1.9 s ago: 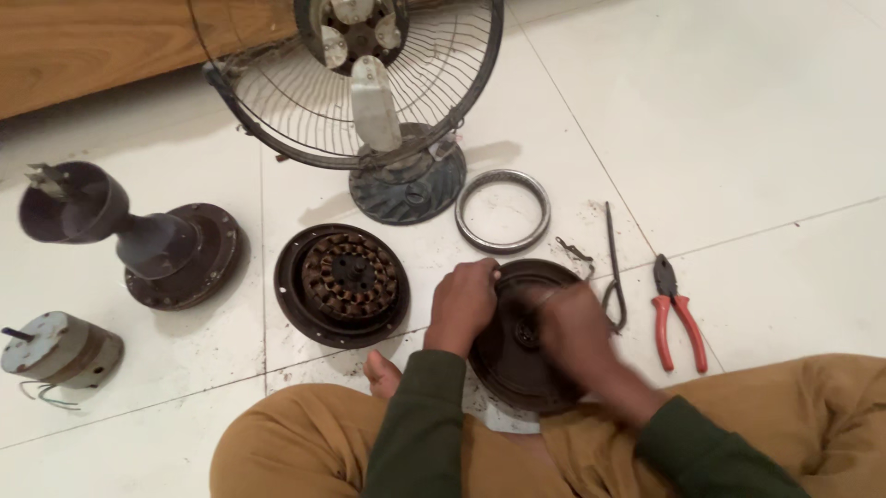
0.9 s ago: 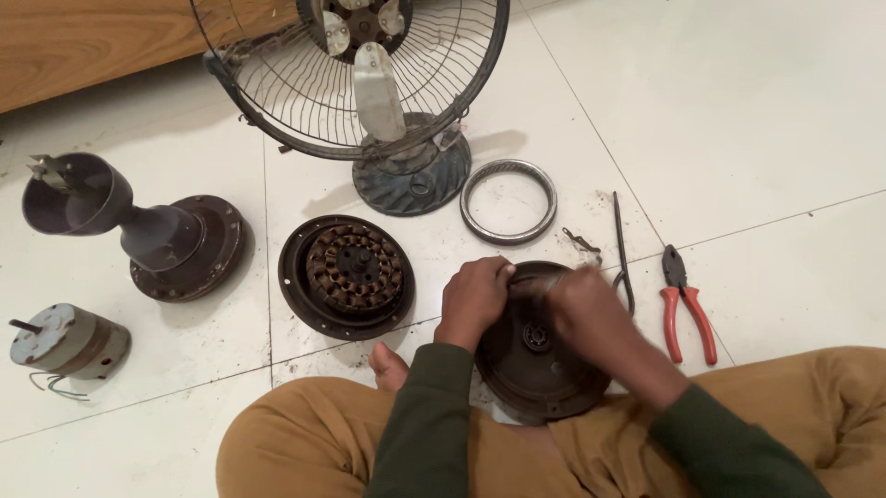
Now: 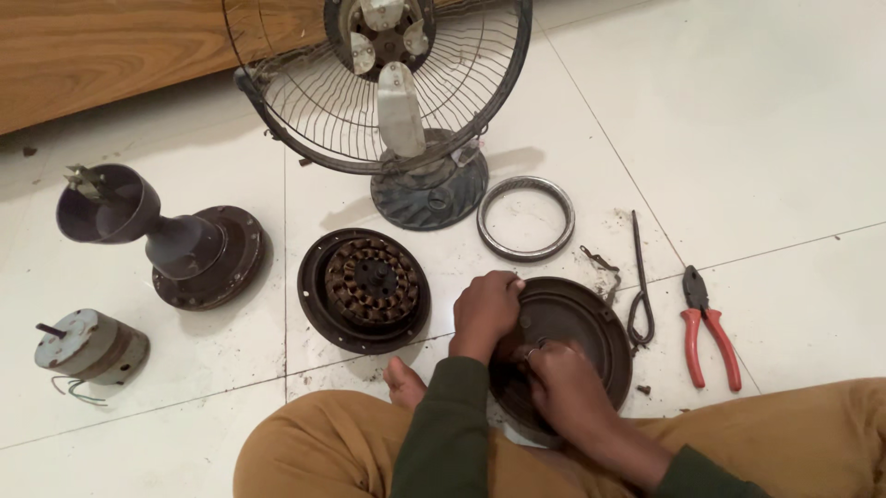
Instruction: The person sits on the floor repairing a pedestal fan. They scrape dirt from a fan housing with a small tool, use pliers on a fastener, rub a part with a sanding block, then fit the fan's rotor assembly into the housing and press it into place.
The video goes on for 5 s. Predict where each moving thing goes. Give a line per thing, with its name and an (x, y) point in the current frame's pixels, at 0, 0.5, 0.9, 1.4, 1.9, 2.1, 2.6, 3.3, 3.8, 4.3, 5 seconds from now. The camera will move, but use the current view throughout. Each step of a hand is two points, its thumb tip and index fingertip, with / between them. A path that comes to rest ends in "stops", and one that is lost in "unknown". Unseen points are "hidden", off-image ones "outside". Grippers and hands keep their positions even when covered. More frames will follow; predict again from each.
dark round fan housing cover with central bearing: (558, 357) (552, 358) (549, 355) (545, 345) (552, 342) (558, 341) (555, 345) (554, 352) (557, 349) (553, 348) (549, 353)
reddish-brown piece of sandpaper: (514, 356) (525, 340) (522, 353) (564, 296) (534, 331) (521, 346) (521, 364) (511, 376) (533, 350) (514, 332) (514, 307)
left hand: (521, 279)/(519, 280) (524, 277)/(515, 282) (518, 269)/(506, 274) (514, 268)/(501, 282) (511, 268)/(510, 281) (512, 269)/(505, 283) (521, 274)/(507, 290) (523, 277)/(505, 292) (529, 278)/(509, 293) (522, 275)/(505, 293) (519, 280)/(502, 300)
right hand: (542, 363)/(518, 345) (541, 344)/(512, 335) (543, 354)/(527, 345) (556, 305)/(557, 292) (545, 341)/(517, 320) (544, 335)/(526, 321) (536, 357)/(521, 351) (528, 379)/(515, 376) (541, 348)/(529, 339) (533, 333)/(521, 329) (519, 327)/(511, 320)

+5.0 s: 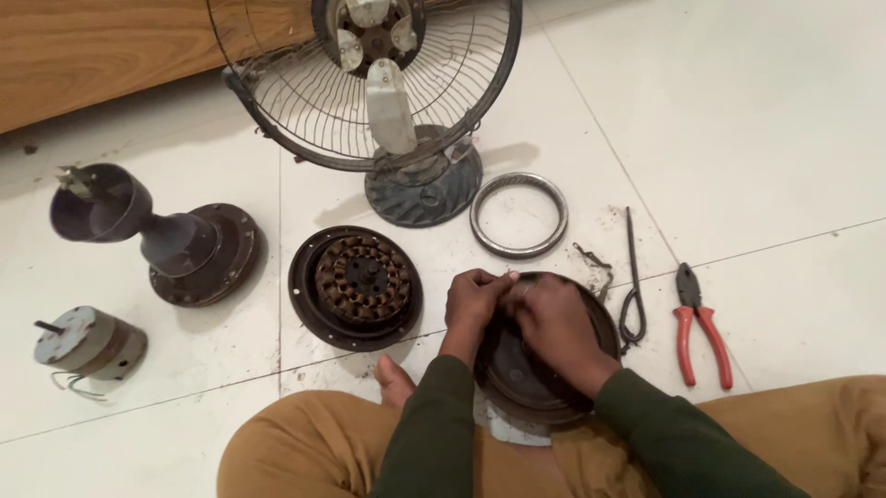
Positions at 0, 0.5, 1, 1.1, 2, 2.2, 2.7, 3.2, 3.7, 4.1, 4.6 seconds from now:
dark round fan housing cover with central bearing: (545, 349) (537, 350) (546, 344) (546, 342) (550, 334) (551, 335) (552, 336) (551, 341) (552, 339) (552, 340) (554, 292)
reddish-brown piece of sandpaper: (509, 303) (497, 381) (554, 381) (540, 361) (568, 340) (520, 352) (546, 356) (520, 345) (536, 365) (635, 299) (646, 276)
left hand: (516, 276)/(499, 296) (516, 277)/(498, 294) (517, 272)/(500, 288) (517, 270)/(501, 285) (512, 269)/(498, 287) (516, 267)/(502, 284) (517, 270)/(499, 287) (517, 270)/(501, 287) (517, 270)/(499, 286) (509, 280)/(494, 304) (515, 255)/(498, 272)
right hand: (514, 324)/(506, 317) (504, 397)/(493, 389) (551, 388)/(544, 372) (551, 367)/(545, 350) (559, 357)/(552, 349) (533, 363)/(531, 353) (537, 362)/(534, 346) (527, 350)/(519, 341) (533, 370)/(534, 364) (627, 299)/(631, 288) (643, 274)/(645, 266)

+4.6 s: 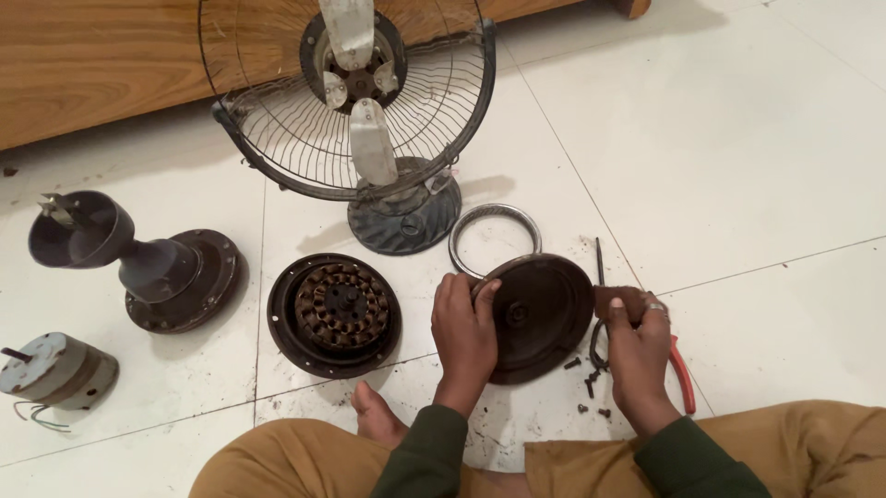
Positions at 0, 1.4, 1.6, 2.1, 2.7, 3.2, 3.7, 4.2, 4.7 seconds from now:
dark round fan housing cover with central bearing: (530, 318) (556, 335) (552, 334) (546, 331) (544, 326) stops
reddish-brown piece of sandpaper: (619, 303) (611, 298) (606, 293) (603, 290) (602, 285) (602, 277) stops
left hand: (493, 282)/(477, 299) (523, 345)/(544, 318) (520, 338)/(540, 311) (516, 335)/(536, 308) (516, 329)/(536, 302) (515, 323)/(532, 300) stops
right hand: (616, 301)/(618, 293) (625, 294)/(598, 292) (617, 288)/(591, 285) (615, 285)/(592, 281) (613, 280)/(589, 280) (613, 274)/(584, 275) (609, 269)/(583, 274) stops

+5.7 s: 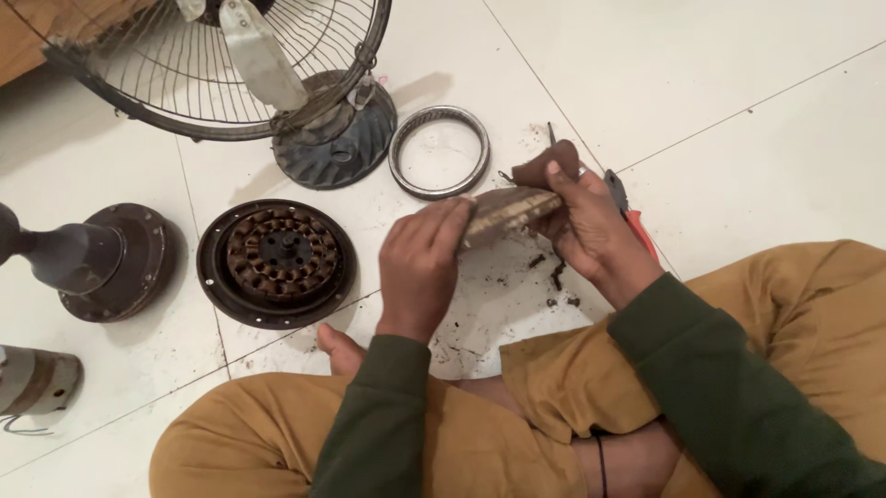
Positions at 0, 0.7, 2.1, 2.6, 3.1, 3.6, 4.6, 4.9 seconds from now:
dark round fan housing cover with central bearing: (494, 220) (378, 212) (492, 271) (505, 274) stops
reddish-brown piece of sandpaper: (544, 165) (633, 140) (526, 225) (461, 278) (499, 227) (456, 290) (500, 240) (514, 232)
left hand: (450, 226)/(466, 199) (328, 206)/(317, 201) (439, 229)/(432, 246) (448, 219)/(445, 219) (449, 225)/(449, 233) (449, 223)/(449, 236) stops
right hand: (551, 162)/(531, 172) (646, 133)/(640, 139) (519, 229)/(520, 220) (487, 266)/(472, 259) (492, 248)/(485, 246) (482, 278)/(476, 269) (506, 247)/(506, 242) (511, 255)/(505, 244)

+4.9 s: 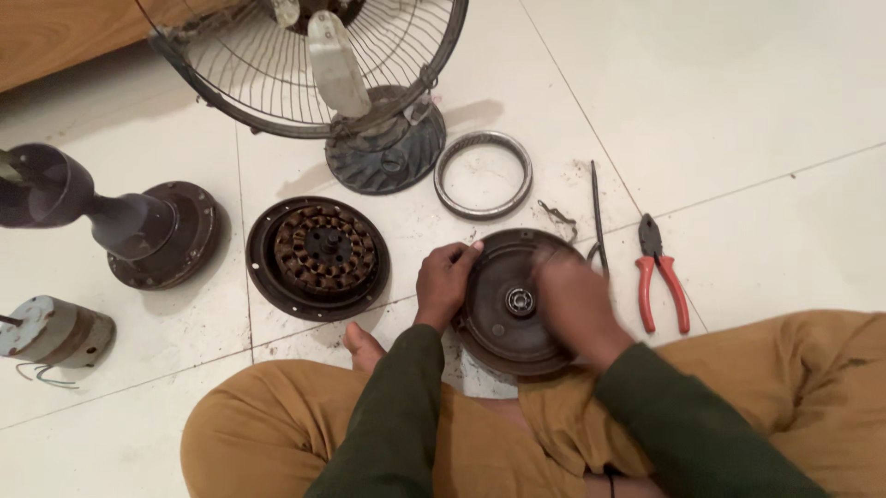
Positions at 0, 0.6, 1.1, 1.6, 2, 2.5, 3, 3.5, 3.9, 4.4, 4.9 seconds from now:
dark round fan housing cover with central bearing: (523, 302) (526, 301) (528, 299) (527, 303) (540, 301) (542, 303) (537, 313) (537, 316) (526, 321) (514, 313) (521, 320)
reddish-brown piece of sandpaper: (541, 260) (534, 272) (537, 305) (490, 325) (497, 325) (494, 312) (484, 321) (496, 332) (488, 331) (472, 333) (467, 335)
left hand: (479, 243)/(475, 259) (480, 243)/(475, 263) (481, 241)/(477, 259) (482, 243)/(475, 264) (488, 243)/(482, 263) (481, 246)/(481, 264) (478, 265)/(468, 280) (489, 256)/(476, 257) (494, 245)/(480, 249) (464, 260)/(456, 274) (467, 258)/(458, 276)
right hand: (535, 282)/(531, 270) (550, 283)/(540, 264) (541, 318)/(542, 318) (513, 333)/(517, 327) (518, 342)/(515, 333) (508, 313)/(508, 308) (506, 325)/(500, 314) (513, 345)/(508, 340) (504, 361)/(494, 346) (495, 358)/(487, 348) (486, 341)/(484, 336)

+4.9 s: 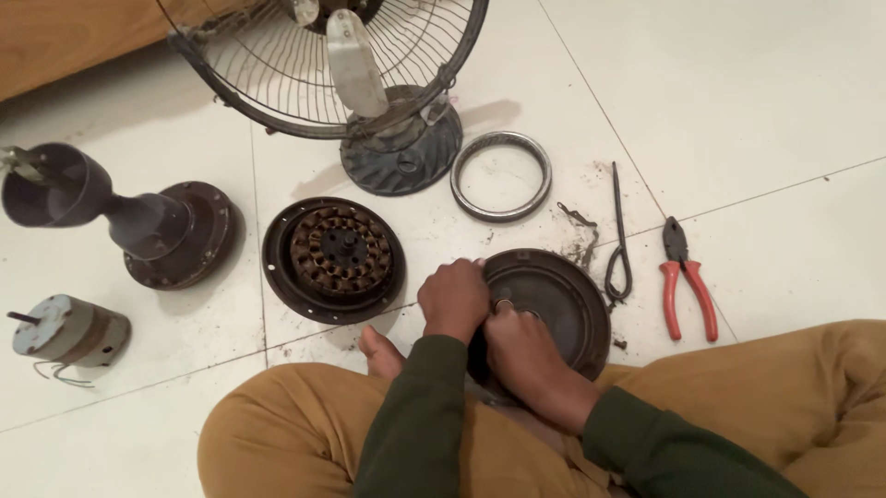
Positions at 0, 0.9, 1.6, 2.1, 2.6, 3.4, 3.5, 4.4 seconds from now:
dark round fan housing cover with central bearing: (536, 324) (528, 308) (528, 316) (522, 303) (524, 313) (520, 319) (521, 315) (515, 287)
reddish-brown piece of sandpaper: (480, 339) (495, 332) (492, 332) (488, 320) (480, 327) (482, 339) (479, 340) (503, 297)
left hand: (481, 260)/(471, 279) (497, 249)/(486, 243) (510, 245)/(494, 247) (487, 247)/(467, 248) (495, 249)/(478, 237) (488, 276)/(454, 275) (486, 273)/(456, 278) (457, 256)/(458, 269)
right hand: (500, 345)/(498, 340) (524, 354)/(513, 346) (518, 356)/(510, 349) (517, 343)/(507, 336) (507, 342)/(496, 331) (503, 330)/(498, 326) (502, 329)/(497, 326) (528, 300)/(516, 287)

